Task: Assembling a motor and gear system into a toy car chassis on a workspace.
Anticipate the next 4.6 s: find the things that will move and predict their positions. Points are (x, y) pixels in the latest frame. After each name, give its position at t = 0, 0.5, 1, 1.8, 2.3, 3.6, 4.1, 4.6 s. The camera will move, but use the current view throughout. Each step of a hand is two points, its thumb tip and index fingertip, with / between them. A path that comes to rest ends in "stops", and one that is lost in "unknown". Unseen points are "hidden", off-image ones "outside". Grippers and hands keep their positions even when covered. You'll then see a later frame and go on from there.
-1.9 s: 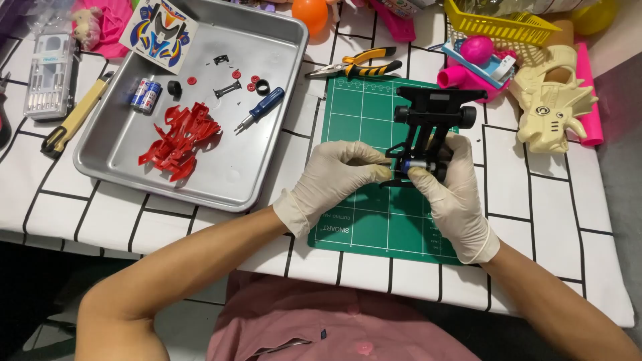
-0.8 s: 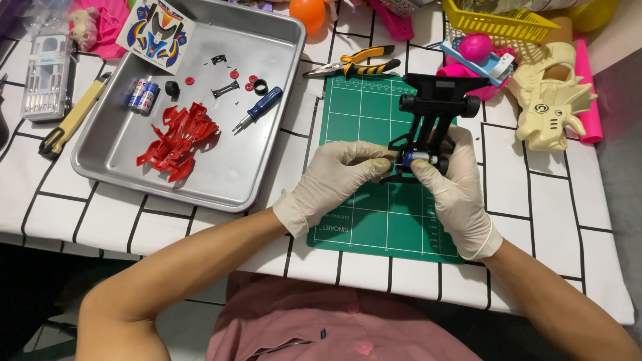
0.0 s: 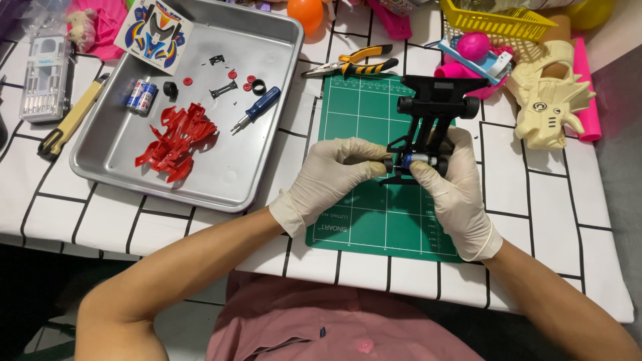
black toy car chassis with motor: (429, 128) (426, 128) (424, 130) (428, 129) (426, 130) (420, 132) (419, 131) (417, 122)
left hand: (389, 170)/(389, 151) (392, 174)/(390, 153) (395, 176)/(391, 155) (392, 165)/(392, 155) (397, 174)/(391, 156) (393, 169)/(387, 166) (392, 170)/(389, 157) (382, 156)/(381, 150)
right hand: (411, 158)/(424, 137) (408, 159)/(421, 139) (406, 162)/(419, 140) (409, 159)/(423, 137) (406, 161)/(421, 141) (403, 163)/(414, 139) (401, 160)/(409, 133) (432, 165)/(425, 124)

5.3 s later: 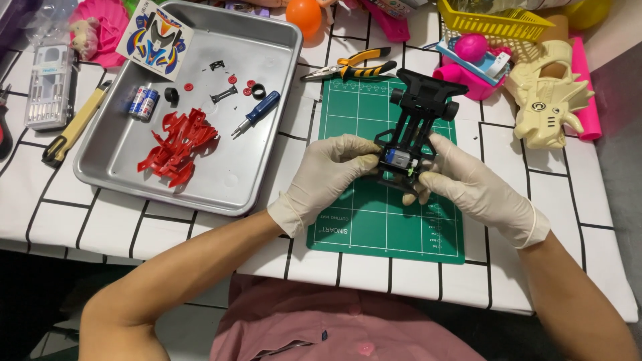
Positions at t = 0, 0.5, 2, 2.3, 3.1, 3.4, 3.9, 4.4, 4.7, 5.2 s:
black toy car chassis with motor: (415, 127) (417, 125) (416, 130) (414, 133) (426, 134) (425, 136) (444, 127) (454, 121) (461, 125) (468, 131)
small black wheel hub: hidden hidden hidden hidden (391, 163) (395, 164) (403, 166) (411, 158) (415, 159) (410, 165)
black rubber tire: (172, 95) (172, 95) (172, 95) (172, 95) (172, 95) (172, 95) (182, 86) (192, 77) (388, 157) (393, 163)
left hand: (377, 162)/(380, 152) (377, 157)/(379, 148) (387, 163)/(382, 155) (387, 165)/(381, 157) (393, 172)/(390, 158) (398, 180)/(392, 161) (193, 72)/(185, 57) (187, 62)/(192, 53) (378, 151)/(409, 147) (391, 175)/(398, 151)
right hand: (420, 176)/(401, 147) (416, 178)/(402, 140) (432, 154)/(416, 138) (425, 156)/(413, 138) (391, 184)/(405, 134) (390, 187)/(407, 136) (409, 170)/(426, 129) (419, 162)/(436, 125) (422, 163)/(444, 129) (413, 170)/(448, 133)

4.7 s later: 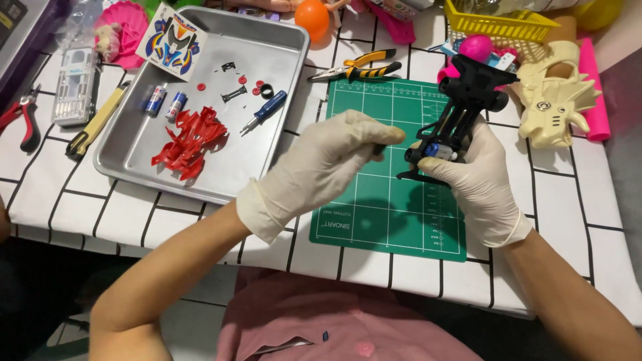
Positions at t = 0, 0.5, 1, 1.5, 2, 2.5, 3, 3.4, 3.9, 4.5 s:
black toy car chassis with motor: (456, 121) (462, 126) (457, 135) (450, 143) (447, 152) (443, 164) (445, 151) (437, 139) (438, 139) (442, 172)
black rubber tire: (379, 148) (388, 157) (390, 160) (391, 166) (391, 169) stops
left hand: (372, 145)/(401, 140) (387, 170)/(394, 146) (386, 172)/(394, 145) (387, 182)/(390, 156) (396, 178)/(396, 156) (390, 176)/(395, 169) (396, 183)/(396, 165) (391, 180)/(391, 160) stops
right hand: (418, 159)/(440, 126) (408, 165)/(443, 129) (408, 171)/(440, 140) (405, 176)/(436, 147) (404, 179)/(426, 163) (409, 181)/(434, 162) (397, 181)/(426, 157) (393, 181)/(419, 148) (393, 177)/(419, 143) (413, 183)/(432, 165)

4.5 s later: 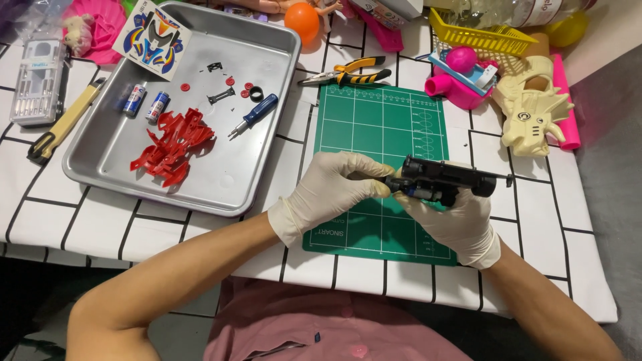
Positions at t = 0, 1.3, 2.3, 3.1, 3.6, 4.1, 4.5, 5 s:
black toy car chassis with motor: (439, 182) (444, 156) (444, 150) (443, 150) (447, 162) (438, 157) (434, 171) (437, 154)
right hand: (410, 192)/(430, 175) (390, 184)/(421, 160) (397, 183)/(426, 157) (390, 186)/(419, 156) (401, 187)/(421, 172) (397, 187)/(424, 165) (395, 189)/(418, 174) (397, 190)/(423, 164)

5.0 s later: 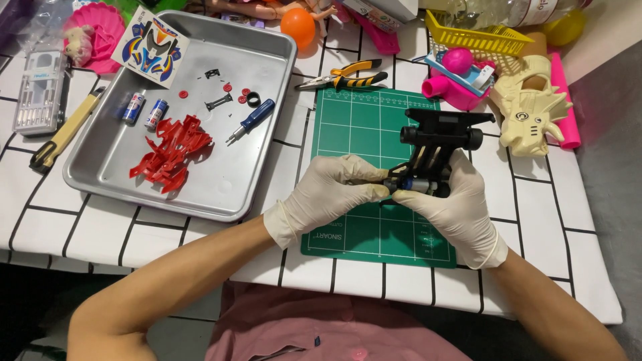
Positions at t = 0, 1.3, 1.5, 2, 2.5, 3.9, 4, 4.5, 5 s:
black rubber tire: (390, 186) (388, 203) (389, 203) (387, 185) (386, 185) (393, 181) (391, 183) (390, 187) (391, 189)
left hand: (390, 197)/(390, 175) (386, 196)/(387, 181) (387, 198)/(387, 184) (394, 195)/(393, 176) (388, 196)/(386, 176) (397, 191)/(398, 164) (391, 192)/(392, 170) (399, 206)/(401, 176) (394, 198)/(395, 180)
right hand: (393, 192)/(418, 167) (388, 214)/(406, 176) (386, 216)/(406, 175) (390, 192)/(418, 167) (389, 191)/(411, 162) (397, 186)/(424, 156) (397, 187)/(423, 159) (397, 190)/(423, 159) (392, 196)/(414, 163)

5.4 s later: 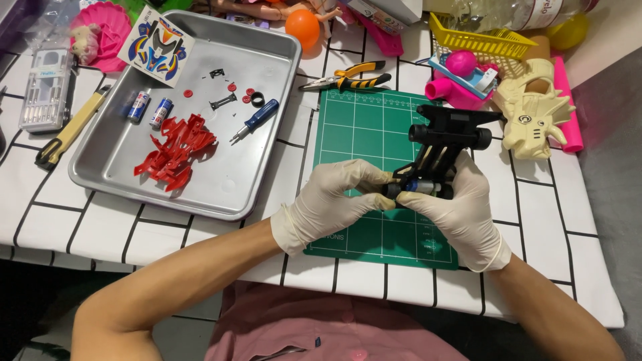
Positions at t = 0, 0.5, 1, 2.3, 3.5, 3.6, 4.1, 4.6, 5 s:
left hand: (395, 201)/(392, 183) (394, 200)/(390, 184) (394, 196)/(395, 178) (397, 205)/(395, 179) (393, 194)/(390, 170) (392, 192)/(387, 173) (391, 193)/(385, 179) (396, 195)/(397, 172) (391, 193)/(391, 178)
right hand: (401, 190)/(425, 161) (401, 192)/(426, 162) (396, 196)/(422, 165) (398, 193)/(426, 164) (397, 185)/(428, 162) (395, 186)/(426, 164) (388, 188)/(419, 170) (397, 187)/(428, 168) (387, 188)/(417, 174)

